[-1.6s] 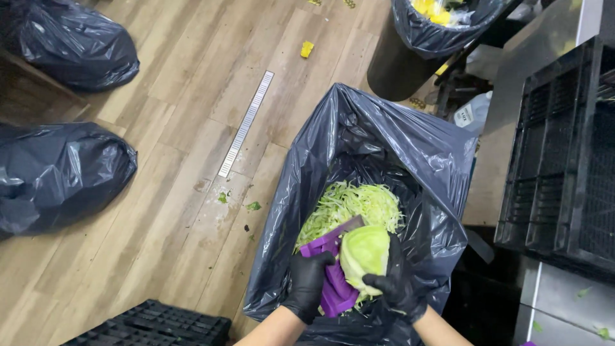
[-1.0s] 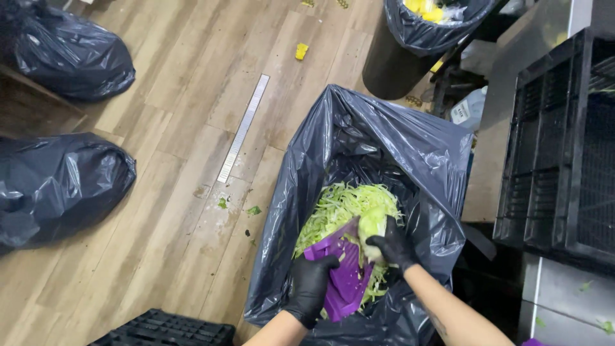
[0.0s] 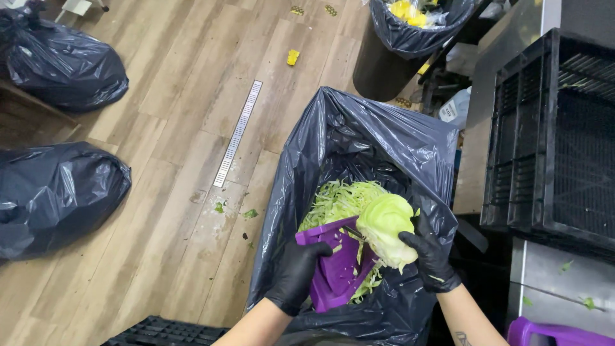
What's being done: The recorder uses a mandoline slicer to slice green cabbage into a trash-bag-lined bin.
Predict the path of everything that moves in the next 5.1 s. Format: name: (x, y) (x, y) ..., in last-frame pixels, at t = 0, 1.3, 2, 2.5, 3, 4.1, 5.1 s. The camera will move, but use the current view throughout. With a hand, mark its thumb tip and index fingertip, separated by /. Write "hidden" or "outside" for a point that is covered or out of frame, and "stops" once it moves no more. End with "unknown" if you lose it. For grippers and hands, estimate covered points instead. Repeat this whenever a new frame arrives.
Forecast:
purple mandoline slicer: (336, 263) (334, 258) (337, 266) (330, 264) (302, 274) (310, 268) (318, 269)
green cabbage chunk: (387, 231) (378, 235) (363, 240) (360, 223) (396, 223) (345, 241) (347, 253)
left hand: (328, 250)/(330, 250) (331, 250)/(329, 244) (336, 253)/(335, 243) (320, 259)/(320, 255) (277, 269)/(285, 263) (294, 253)/(299, 249) (312, 266)/(316, 260)
right hand: (402, 242)/(404, 207) (388, 244)/(392, 211) (366, 251)/(377, 222) (364, 229)/(379, 211) (398, 223)/(412, 206) (348, 237)/(357, 219) (345, 262)/(348, 235)

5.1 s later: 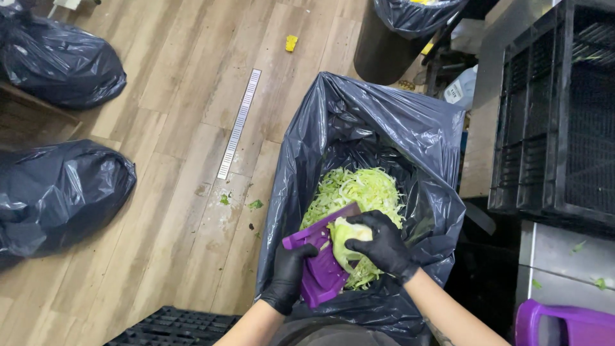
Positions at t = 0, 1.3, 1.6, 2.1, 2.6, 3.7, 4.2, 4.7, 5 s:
purple mandoline slicer: (321, 257) (323, 260) (330, 260) (330, 261) (328, 258) (325, 252) (335, 262) stops
green cabbage chunk: (350, 240) (353, 239) (365, 228) (374, 234) (354, 239) (348, 237) (357, 247) (351, 249) (360, 226)
left hand: (315, 254)/(319, 248) (314, 254)/(316, 250) (319, 257)/(320, 250) (321, 258)/(318, 249) (320, 250)/(322, 246) (318, 246)/(321, 242) (333, 255)/(331, 246) (332, 255)/(331, 243) (335, 261)/(328, 244)
right hand: (348, 249)/(350, 223) (351, 242)/(357, 222) (356, 230)/(366, 215) (364, 233)/(375, 213) (354, 246)/(355, 223) (353, 230)/(354, 222) (356, 237)/(359, 228) (358, 236)/(355, 227) (365, 220)/(364, 214)

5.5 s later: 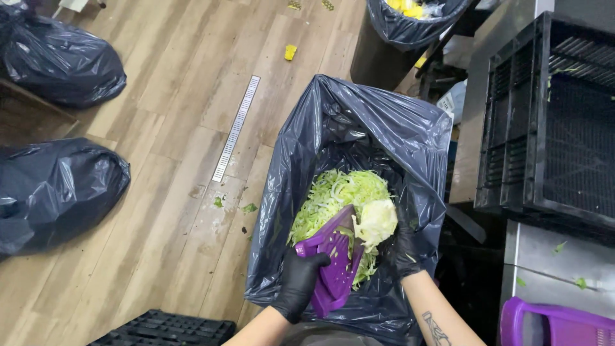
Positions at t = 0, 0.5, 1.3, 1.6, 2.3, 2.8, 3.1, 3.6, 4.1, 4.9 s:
purple mandoline slicer: (332, 262) (330, 258) (332, 255) (331, 254) (335, 255) (333, 254) (330, 248) (338, 256) (338, 254) (319, 266)
green cabbage chunk: (376, 222) (361, 243) (368, 227) (358, 235) (369, 224) (358, 250) (354, 222) (361, 218) (356, 228) (408, 231)
left hand: (327, 259)/(324, 247) (326, 254)/(323, 241) (328, 254)/(323, 240) (330, 252)/(327, 243) (331, 252)/(325, 241) (333, 251)/(327, 236) (329, 250)/(326, 242) (336, 250)/(331, 238) (336, 254)/(331, 241) (309, 265)/(308, 251)
right hand: (399, 211)/(382, 206) (386, 236)/(376, 224) (363, 225)/(371, 219) (357, 228)/(366, 221) (362, 224)/(370, 216) (361, 247)/(359, 237) (352, 214)/(355, 213) (359, 214)/(364, 210) (355, 218)/(361, 210) (426, 223)/(411, 221)

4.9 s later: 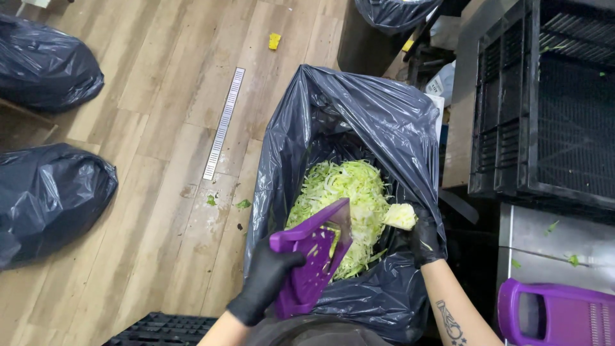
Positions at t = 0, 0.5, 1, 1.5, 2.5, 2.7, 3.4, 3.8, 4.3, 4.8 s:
purple mandoline slicer: (311, 257) (288, 229) (291, 273) (295, 259) (306, 236) (309, 237) (292, 205) (304, 229) (302, 239) (275, 253)
green cabbage chunk: (400, 216) (409, 222) (407, 222) (406, 222) (371, 249) (398, 246) outside outside hidden hidden
bunch of loose cabbage leaves: hidden hidden hidden hidden hidden hidden (350, 216) (350, 216) (337, 213) (352, 211)
left hand: (301, 257)/(299, 243) (261, 237)/(266, 223) (278, 277)/(275, 255) (286, 251)/(287, 237) (291, 241)/(289, 229) (295, 240)/(294, 227) (268, 203)/(270, 196) (288, 226)/(290, 217) (289, 254)/(286, 238) (254, 273)/(254, 254)
right hand: (417, 207)/(402, 206) (426, 211)/(410, 208) (426, 211)/(413, 208) (424, 209)/(410, 208) (379, 236)/(366, 230) (418, 235)/(396, 222) outside outside (331, 226)/(344, 200) (353, 209)/(356, 199)

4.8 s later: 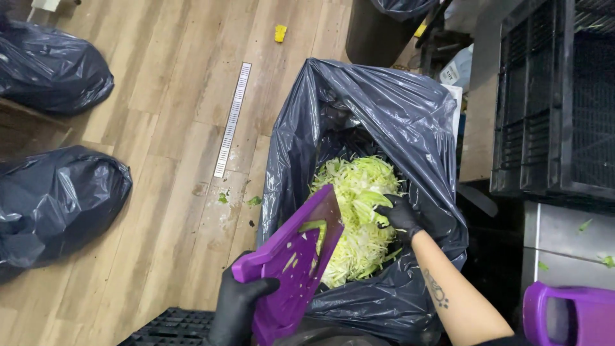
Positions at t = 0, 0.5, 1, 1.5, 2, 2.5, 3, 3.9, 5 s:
purple mandoline slicer: (295, 261) (323, 260) (322, 259) (321, 261) (321, 262) (320, 260) (316, 260) (319, 259) (326, 255)
bunch of loose cabbage leaves: (372, 208) (354, 238) (359, 230) (356, 232) (367, 224) (351, 234) (347, 236) (350, 236) (351, 227)
left hand: (274, 283)/(273, 262) (304, 249)/(311, 242) (302, 254)/(308, 245) (302, 253)/(307, 243) (302, 254)/(306, 244) (300, 251)/(306, 243) (300, 249)/(303, 242) (299, 251)/(304, 244) (318, 247)/(315, 234)
right hand: (374, 207)/(376, 196) (371, 243)/(353, 225) (373, 231)/(371, 230) (353, 245)/(348, 222) (358, 232)/(367, 221) (350, 244)/(347, 233) (350, 251)/(347, 237) (363, 241)/(354, 234) (354, 223)/(354, 213)

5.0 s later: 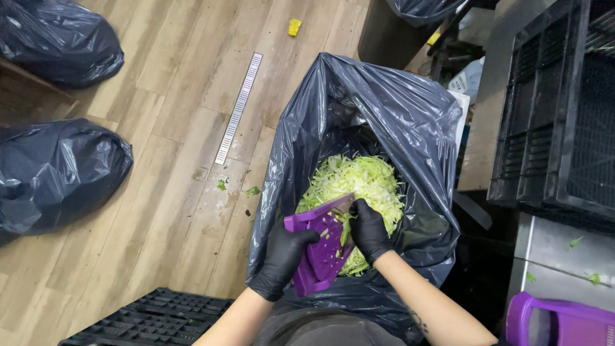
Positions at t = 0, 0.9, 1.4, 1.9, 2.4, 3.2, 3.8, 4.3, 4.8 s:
purple mandoline slicer: (322, 244) (317, 245) (319, 249) (283, 246) (282, 237) (273, 241) (272, 241) (309, 238) (312, 242)
handful of cabbage scraps: hidden hidden hidden hidden hidden hidden (380, 189) (370, 189) (342, 209)
left hand: (314, 235)/(312, 223) (307, 238)/(307, 232) (306, 240)/(306, 233) (264, 258)/(264, 238) (255, 256)/(255, 236) (247, 260)/(247, 239) (247, 260)/(247, 237) (287, 236)/(292, 227) (298, 230)/(300, 222)
right hand: (350, 218)/(351, 208) (350, 234)/(342, 226) (367, 231)/(360, 226) (377, 202)/(384, 190) (354, 248)/(335, 224) (357, 232)/(355, 206) (379, 190)/(379, 173) (373, 200)/(372, 180) (356, 220)/(344, 213)

